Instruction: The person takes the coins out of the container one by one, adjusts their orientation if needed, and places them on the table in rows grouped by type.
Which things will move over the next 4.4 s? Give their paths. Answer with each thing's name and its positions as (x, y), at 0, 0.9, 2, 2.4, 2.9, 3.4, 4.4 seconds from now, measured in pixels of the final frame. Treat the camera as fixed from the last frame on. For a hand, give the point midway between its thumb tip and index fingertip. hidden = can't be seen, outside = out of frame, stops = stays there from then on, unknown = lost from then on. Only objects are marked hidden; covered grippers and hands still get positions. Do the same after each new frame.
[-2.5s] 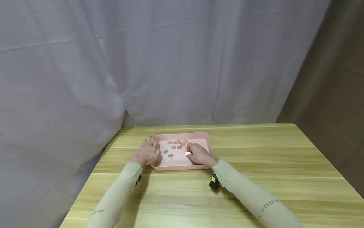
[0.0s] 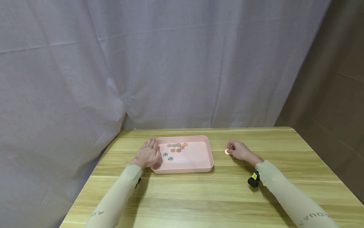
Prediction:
right hand: (233, 150) (232, 148) (212, 142) (202, 147) (189, 151) (182, 154) (175, 159)

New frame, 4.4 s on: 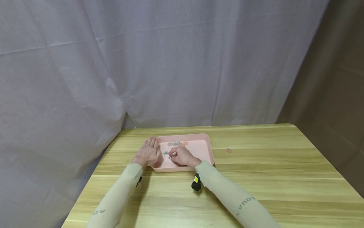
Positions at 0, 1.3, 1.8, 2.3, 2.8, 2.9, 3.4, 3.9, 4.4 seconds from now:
silver coin: (171, 157) (174, 155) (184, 152) (195, 151) (206, 149) (208, 149) (220, 150) (228, 157) (231, 158)
right hand: (176, 157) (180, 157) (188, 154) (200, 152) (212, 150) (215, 150) (226, 150) (234, 154) (237, 157)

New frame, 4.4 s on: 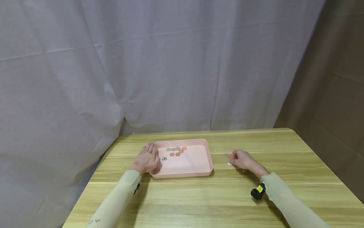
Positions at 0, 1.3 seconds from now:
right hand: (236, 161) (222, 153)

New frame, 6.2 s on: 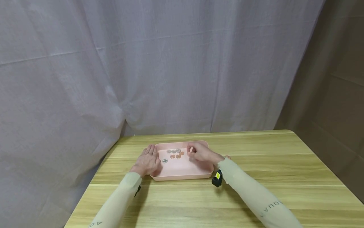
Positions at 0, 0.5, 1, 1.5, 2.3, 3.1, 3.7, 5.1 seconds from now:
copper coin: (191, 150) (198, 149) (207, 149) (219, 151) (234, 157) (235, 156) (236, 157) hidden
right hand: (195, 154) (201, 152) (210, 151) (223, 150) (239, 154) (240, 155) (241, 155) (217, 145)

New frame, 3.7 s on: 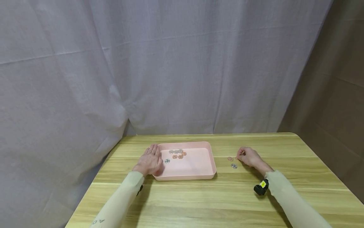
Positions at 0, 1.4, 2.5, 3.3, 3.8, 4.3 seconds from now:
right hand: (243, 156) (220, 146) (197, 149) (191, 154) stops

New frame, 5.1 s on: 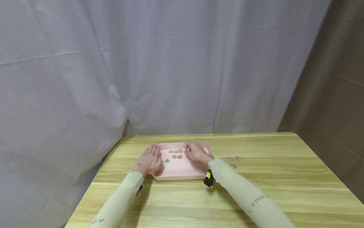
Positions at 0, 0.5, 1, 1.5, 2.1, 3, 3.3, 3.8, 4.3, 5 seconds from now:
copper coin: (187, 151) (192, 151) (204, 149) (213, 149) (226, 150) (243, 155) (247, 157) stops
right hand: (192, 152) (197, 153) (208, 152) (218, 150) (231, 151) (248, 155) (251, 156) (251, 156) (250, 155) (242, 147)

